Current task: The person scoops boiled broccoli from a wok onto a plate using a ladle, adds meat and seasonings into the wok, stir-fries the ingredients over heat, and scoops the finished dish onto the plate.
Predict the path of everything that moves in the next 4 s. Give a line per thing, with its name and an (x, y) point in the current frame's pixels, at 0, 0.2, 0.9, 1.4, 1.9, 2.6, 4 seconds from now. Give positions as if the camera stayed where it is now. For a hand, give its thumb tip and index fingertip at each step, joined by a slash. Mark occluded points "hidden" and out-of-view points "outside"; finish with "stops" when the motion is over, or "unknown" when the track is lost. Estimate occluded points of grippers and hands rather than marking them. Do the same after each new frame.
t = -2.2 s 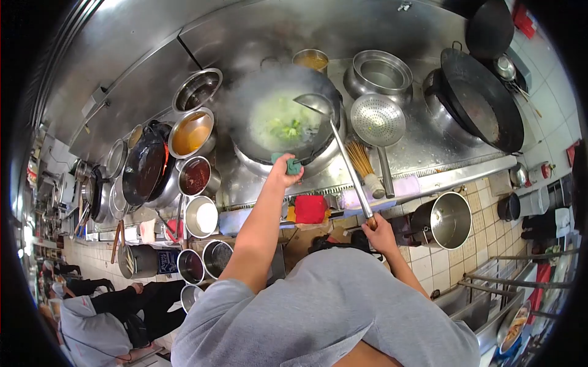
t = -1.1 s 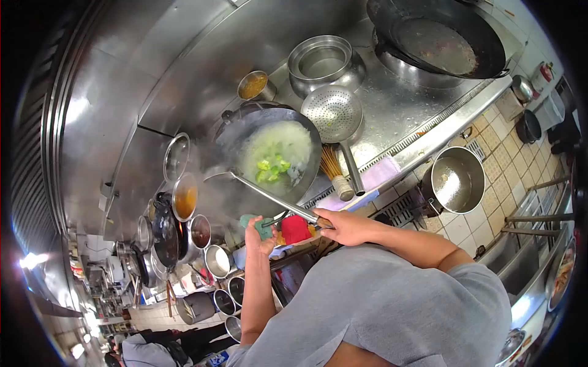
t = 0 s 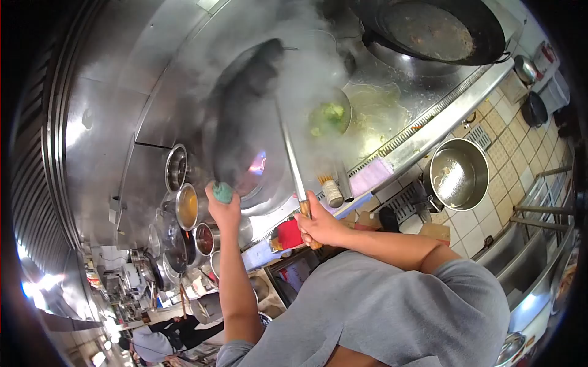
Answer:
black wok with loop handles: (241, 112) (238, 158) (231, 172) stops
long steel ladle with wooden grip: (289, 151) (234, 152) (209, 170) (185, 210) (190, 225) (230, 162) (239, 336)
green cloth: (222, 192) (234, 228) (241, 224) (253, 250) (319, 312) (312, 282) (335, 317)
left hand: (233, 192)/(217, 184) (234, 220)/(237, 220) (245, 213)/(251, 214) (254, 235)/(270, 236) (325, 308)/(328, 311) (319, 281)/(313, 278) (339, 311)/(340, 310)
right hand: (294, 215)/(294, 196) (278, 197)/(276, 189) (270, 222)/(266, 200) (229, 232)/(224, 220) (196, 228)/(197, 227) (268, 180)/(256, 167) (248, 328)/(249, 328)

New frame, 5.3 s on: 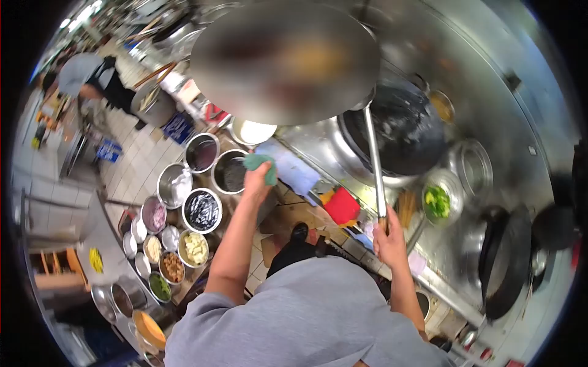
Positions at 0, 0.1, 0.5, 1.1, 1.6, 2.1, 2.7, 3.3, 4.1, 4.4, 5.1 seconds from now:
black wok with loop handles: (395, 128) (395, 128) (395, 128) (395, 128) (395, 128) (394, 130) (391, 137) (395, 130) (405, 138) stops
long steel ladle with wooden grip: (373, 147) (330, 144) (280, 153) (277, 146) (394, 155) (410, 177) (409, 165) (415, 166) (475, 212) (484, 256) (490, 246)
green cloth: (262, 167) (261, 164) (255, 152) (254, 158) (337, 202) (347, 204) stops
perforated steel strainer with handle: (441, 198) (441, 198) (441, 198) (441, 198) (441, 198) (441, 198) (441, 198) (441, 198) (443, 200) (441, 199) (458, 214)
broccoli florets: (436, 202) (436, 202) (436, 202) (436, 202) (436, 202) (436, 202) (436, 202) (436, 202) (437, 203) (437, 202) (458, 217)
left hand: (269, 163)/(254, 150) (269, 159)/(259, 150) (260, 146)/(261, 147) (258, 153)/(258, 151) (334, 212)/(338, 188) (391, 177)/(392, 169) (387, 172)/(381, 171) (386, 170)/(379, 170) (422, 244)/(422, 234) (412, 251)/(422, 236) (426, 270)/(427, 267)
right hand: (375, 227)/(385, 205) (354, 222)/(359, 199) (314, 202)/(312, 179) (314, 181)/(309, 175) (394, 212)/(388, 198) (401, 221)/(416, 202) (400, 198)/(411, 182) (419, 228)/(425, 211) (454, 247)/(454, 239) (455, 296)/(457, 287) (474, 289)/(472, 282)

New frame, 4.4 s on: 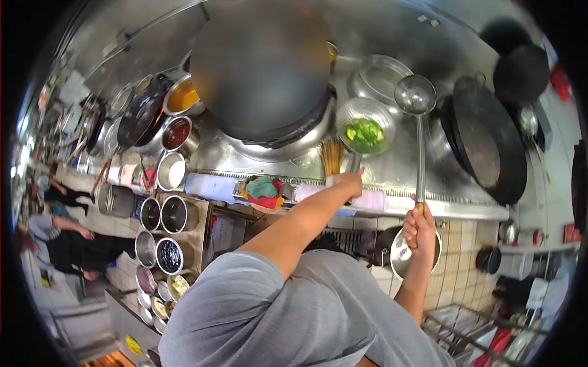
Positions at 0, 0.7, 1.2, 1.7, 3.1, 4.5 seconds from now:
black wok with loop handles: (274, 103) (274, 103) (274, 103) (274, 103) (274, 103) (240, 119)
long steel ladle with wooden grip: (421, 147) (421, 132) (453, 134) (439, 150) (314, 108) (278, 160)
green cloth: (262, 188) (262, 188) (262, 188) (262, 188) (268, 188) (241, 169)
perforated steel strainer with handle: (366, 128) (378, 128) (339, 72) (250, 85) (367, 127) (367, 127)
broccoli florets: (364, 133) (378, 131) (343, 73) (271, 104) (258, 105) (220, 117)
left hand: (354, 192)/(358, 172) (363, 201)/(362, 199) (306, 172)/(320, 165) (250, 148)/(245, 142) (266, 194)/(261, 173) (248, 160)/(252, 163)
right hand: (416, 209)/(414, 198) (438, 189)/(431, 183) (450, 197)/(445, 182) (436, 208)/(433, 195) (328, 149)/(333, 135) (346, 237)/(333, 196)

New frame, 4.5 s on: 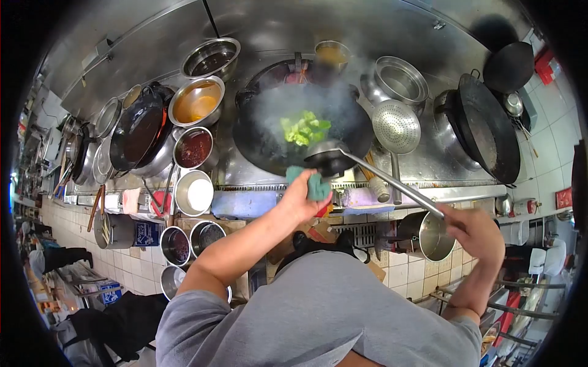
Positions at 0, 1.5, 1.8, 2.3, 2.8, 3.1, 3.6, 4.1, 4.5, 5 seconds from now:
black wok with loop handles: (303, 128) (305, 132) (302, 114) (302, 114) (310, 135) (305, 125) (311, 125) (302, 111) (316, 105) (306, 121)
long steel ladle with wooden grip: (379, 173) (359, 177) (337, 139) (377, 125) (337, 167) (351, 147) (345, 161) (367, 149) (368, 131) (341, 147)
green cloth: (311, 183) (312, 188) (306, 176) (314, 178) (310, 190) (307, 176) (309, 193) (304, 171) (287, 182) (296, 183)
broccoli florets: (305, 128) (297, 125) (298, 105) (294, 98) (293, 138) (304, 110) (305, 127) (331, 110) (309, 77) (310, 95)
left hand: (315, 172)/(319, 175) (317, 175)/(320, 181) (312, 168)/(314, 172) (320, 172)/(318, 172) (316, 176)/(317, 181) (313, 160)/(315, 167) (316, 185)/(315, 186) (313, 163)/(313, 165) (297, 183)/(283, 174) (301, 174)/(303, 179)
right hand: (454, 231)/(442, 202) (422, 231)/(414, 210) (382, 189)/(376, 170) (390, 189)/(395, 171) (379, 184)/(366, 187) (400, 187)/(383, 183) (385, 191)/(382, 193) (407, 186)/(394, 181) (426, 182)/(400, 171) (380, 196)/(376, 191)

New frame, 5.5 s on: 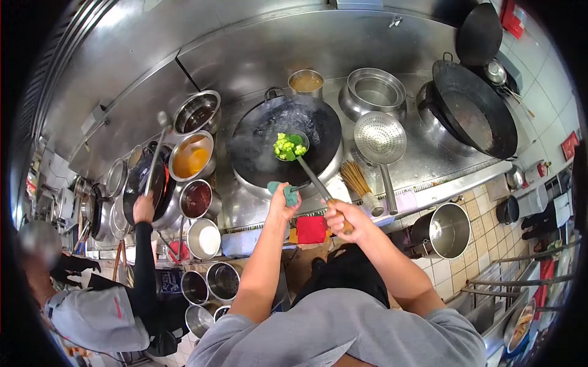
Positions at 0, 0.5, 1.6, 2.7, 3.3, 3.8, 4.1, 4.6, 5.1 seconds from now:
long steel ladle with wooden grip: (312, 176) (371, 162) outside (455, 250) (266, 146) (211, 152) (230, 147) (320, 132) (271, 145)
green cloth: (286, 193) (312, 230) (315, 227) (308, 231) stops
broccoli florets: (289, 147) (334, 112) outside outside stops
left hand: (286, 182)/(289, 187) (315, 222)/(315, 227) (308, 234)/(311, 211) (299, 183)/(296, 184) (273, 245)/(273, 242) (299, 326)/(300, 329) (282, 316)/(286, 315) (289, 310)/(289, 308) (291, 307)/(289, 306)
right hand: (331, 205)/(328, 203) (407, 210)/(394, 204) outside (429, 307)/(432, 296) (314, 187)/(307, 180) (240, 180)/(240, 171) (255, 159)/(249, 162) (341, 183)/(345, 166) (292, 186)/(292, 179)

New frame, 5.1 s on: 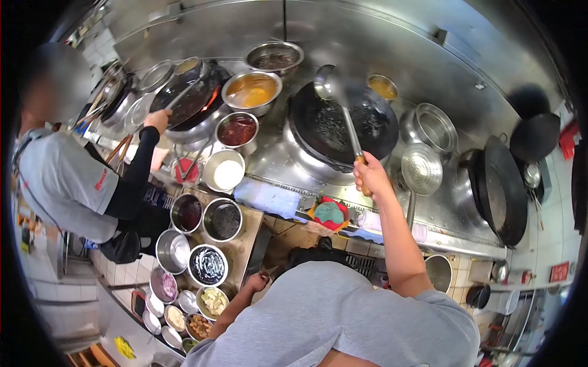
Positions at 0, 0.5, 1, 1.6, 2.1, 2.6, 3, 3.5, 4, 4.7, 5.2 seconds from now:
long steel ladle with wooden grip: (348, 119) (274, 106) (356, 124) (364, 143) (372, 169) (372, 169) (372, 169) (378, 152) (405, 156) (403, 165) (359, 142)
small steel bowl: outside outside outside outside outside outside outside (291, 201) (340, 115) (366, 116) (258, 233)
meat pieces with aromatics: outside outside outside outside outside outside outside (299, 206) (345, 131) (354, 136) (354, 136)
left hand: (268, 278)/(266, 276) (265, 279)/(263, 277) (269, 272)/(268, 270) (277, 266)/(275, 265) (292, 314)/(289, 314) outside outside (284, 227)/(286, 229) (337, 128)/(334, 124) (351, 125)/(351, 121) (250, 256)/(248, 249)
right hand: (355, 163)/(355, 157) (289, 139)/(289, 137) (361, 174)/(364, 161) (384, 201)/(383, 180) (341, 224)/(326, 211) (325, 303)/(305, 311) (355, 198)/(348, 173) (387, 187)/(384, 183) (405, 221)/(408, 205) (407, 233)/(417, 214) (388, 205)/(380, 190)

